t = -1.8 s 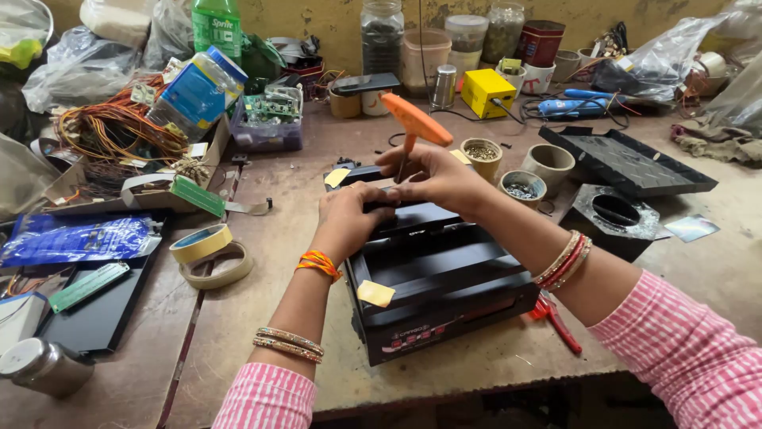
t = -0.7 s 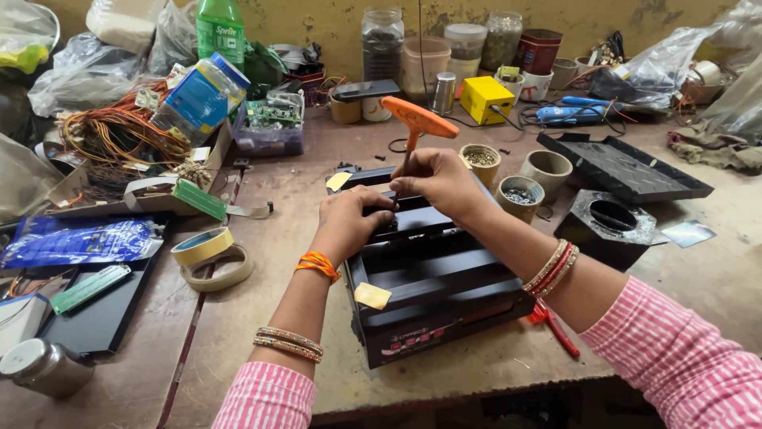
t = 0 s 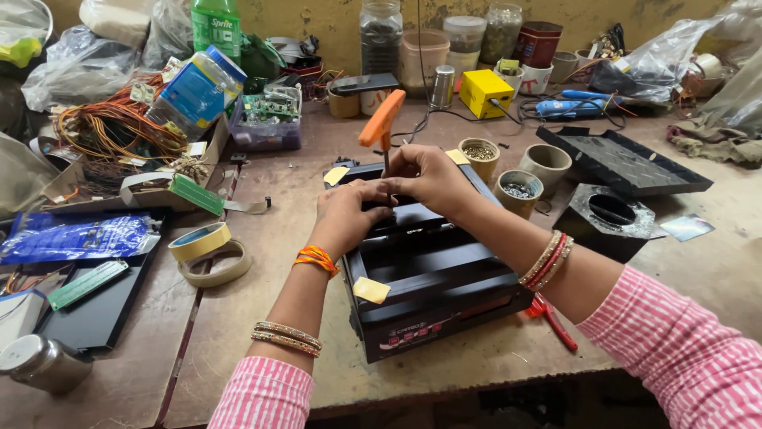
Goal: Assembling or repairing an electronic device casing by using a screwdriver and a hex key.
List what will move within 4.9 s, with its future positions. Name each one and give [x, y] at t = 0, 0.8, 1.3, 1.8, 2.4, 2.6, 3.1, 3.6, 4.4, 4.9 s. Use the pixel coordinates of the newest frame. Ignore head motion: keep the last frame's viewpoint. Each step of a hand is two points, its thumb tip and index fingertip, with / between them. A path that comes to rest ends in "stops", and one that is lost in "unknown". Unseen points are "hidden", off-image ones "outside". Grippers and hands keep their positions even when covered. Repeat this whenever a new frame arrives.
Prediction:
orange T-handle hex key: [383, 123] [403, 123] [421, 118] [375, 125] [421, 117] [444, 125] [501, 129] [523, 120] [536, 191] [536, 191]
left hand: [389, 214]/[390, 204] [380, 214]/[388, 203] [386, 215]/[389, 205] [387, 214]/[388, 209] [375, 183]/[363, 185] [376, 180]/[363, 179] [419, 173]/[411, 171] [425, 190]/[389, 142] [372, 255]/[335, 204] [369, 255]/[326, 207]
right hand: [384, 185]/[387, 177] [394, 186]/[376, 165] [390, 177]/[402, 161] [395, 182]/[378, 170] [458, 153]/[450, 146] [476, 166]/[475, 164] [519, 168]/[514, 160] [532, 166]/[529, 173] [412, 208]/[414, 201] [404, 210]/[397, 209]

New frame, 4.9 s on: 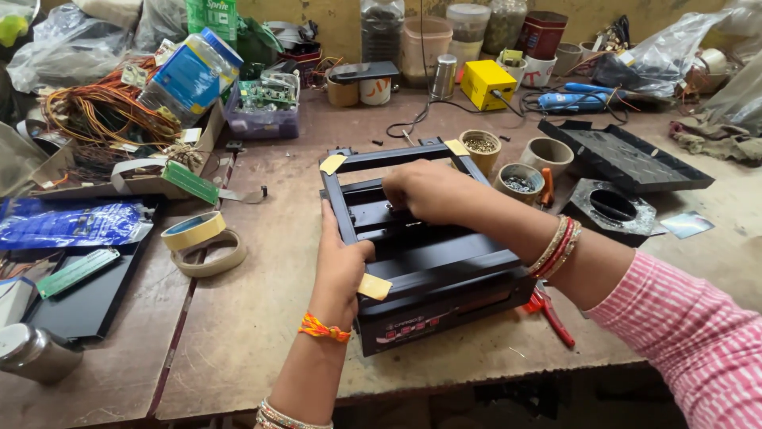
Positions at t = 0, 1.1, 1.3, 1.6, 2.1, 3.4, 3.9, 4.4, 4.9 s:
right hand: [407, 204]/[400, 203] [384, 216]/[391, 203] [398, 211]/[387, 212] [387, 216]/[384, 208] [392, 211]/[377, 205] [380, 208]/[386, 195] [387, 216]/[401, 204] [399, 215]/[381, 218] [533, 170]/[538, 159]

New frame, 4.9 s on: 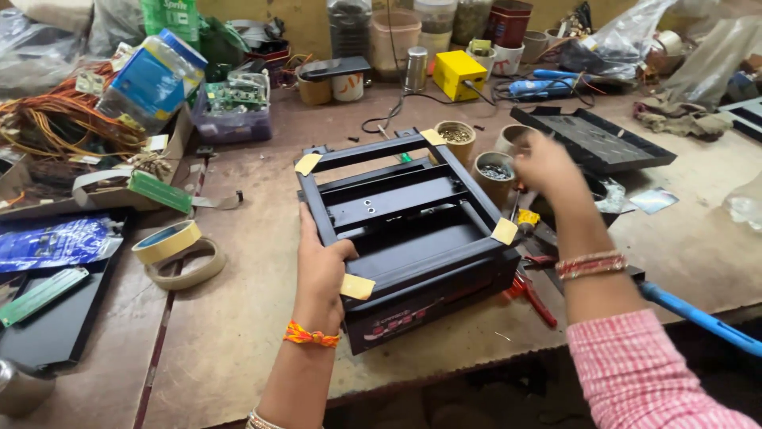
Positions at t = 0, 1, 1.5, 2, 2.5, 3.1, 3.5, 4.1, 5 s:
black metal frame with yellow corner pads: [398, 203] [398, 143] [460, 62] [501, 114] [487, 115] stops
black metal device casing: [413, 256] [413, 256] [411, 240] [411, 237] [411, 237] [405, 244] [403, 241] [346, 226] [330, 203]
red-handled screwdriver: [513, 288] [513, 288] [513, 288] [513, 288] [513, 288] [513, 288] [513, 288] [487, 240] [479, 316]
small white plastic block: hidden [365, 204] [365, 204] [369, 196] [369, 184] [497, 213] [483, 207] stops
left hand: [353, 252]/[311, 196] [328, 181]/[291, 112] [379, 210]/[357, 183] [373, 206]/[360, 190] [375, 201]/[361, 174] [360, 273]/[312, 248] [338, 278]/[316, 261] [360, 238]/[341, 213] [379, 261]/[385, 222]
right hand: [511, 161]/[516, 150] [485, 145]/[468, 134] [527, 83]/[521, 90] [525, 117]/[533, 121] [424, 146]/[412, 135] [496, 210]/[496, 201] [492, 224]/[477, 228] [478, 247]/[480, 228] [489, 330]/[471, 307]

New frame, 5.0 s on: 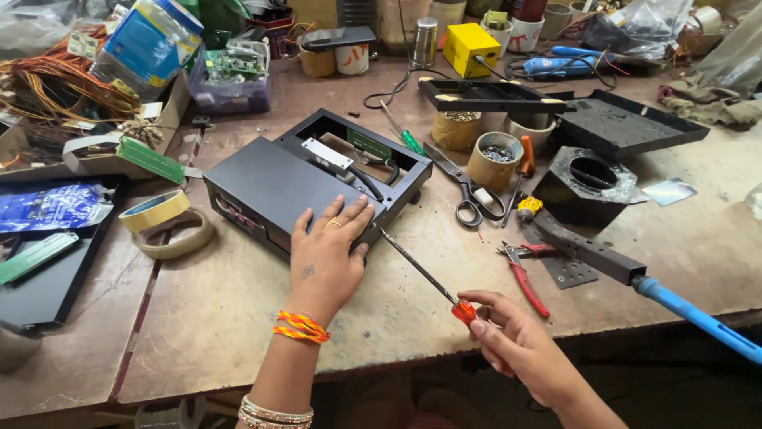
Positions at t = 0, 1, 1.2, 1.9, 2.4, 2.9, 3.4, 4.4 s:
red-handled screwdriver: [463, 311] [468, 296] [467, 294] [466, 293] [465, 294] [473, 278] [470, 284] [470, 284]
left hand: [365, 248]/[372, 207] [365, 245]/[375, 208] [366, 242]/[373, 207] [366, 241]/[375, 206] [365, 241]/[376, 204] [382, 238]/[392, 217] [381, 231]/[386, 232] [379, 236]/[388, 224]
right hand: [475, 325]/[460, 299] [487, 302]/[465, 285] [489, 299]/[465, 285] [488, 296]/[464, 284] [481, 307]/[461, 288] [477, 296]/[457, 279] [498, 300]/[484, 291] [489, 311]/[487, 289]

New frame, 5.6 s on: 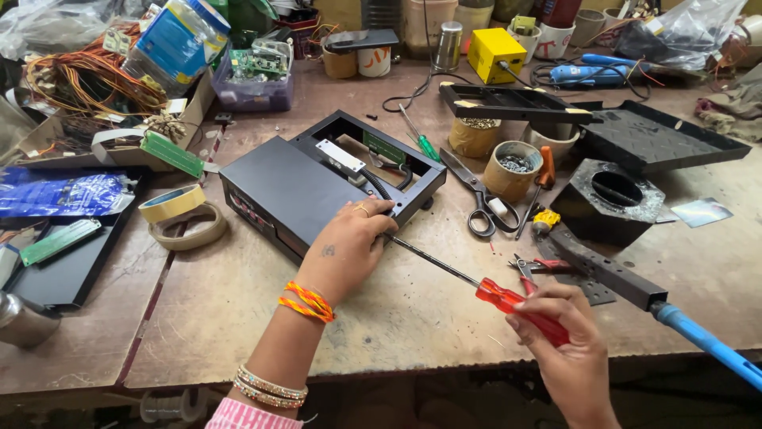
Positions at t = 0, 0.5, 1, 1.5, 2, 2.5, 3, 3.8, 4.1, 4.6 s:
right hand: [509, 319]/[514, 297] [504, 325]/[511, 295] [535, 312]/[534, 302] [529, 307]/[513, 304] [546, 310]/[533, 297] [529, 317]/[519, 300] [527, 317]/[524, 290] [524, 312]/[521, 289] [535, 321]/[523, 302] [527, 320]/[522, 296]

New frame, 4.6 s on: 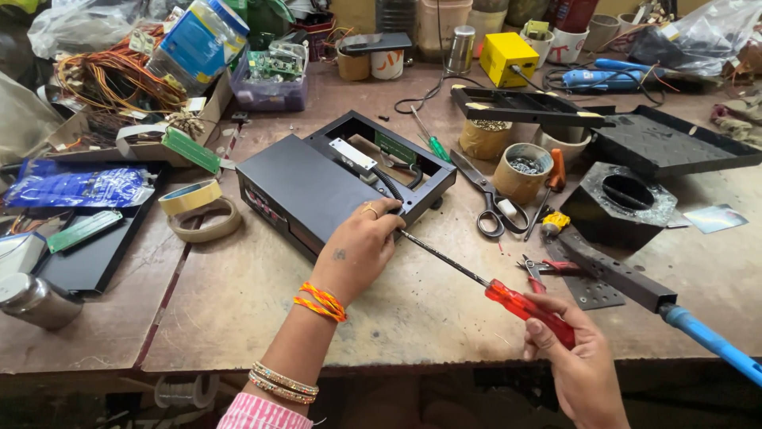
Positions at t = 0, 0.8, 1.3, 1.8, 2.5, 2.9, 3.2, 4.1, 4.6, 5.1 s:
red-handled screwdriver: [497, 291] [490, 300] [488, 304] [487, 305] [491, 298] [488, 301] [490, 295] [487, 297] [495, 288] [491, 295]
right hand: [534, 324]/[529, 301] [537, 322]/[518, 311] [534, 326]/[516, 317] [522, 336]/[514, 316] [514, 337]/[520, 314] [534, 325]/[524, 308] [517, 330]/[527, 311] [539, 317]/[524, 303] [531, 317]/[539, 292] [517, 328]/[531, 303]

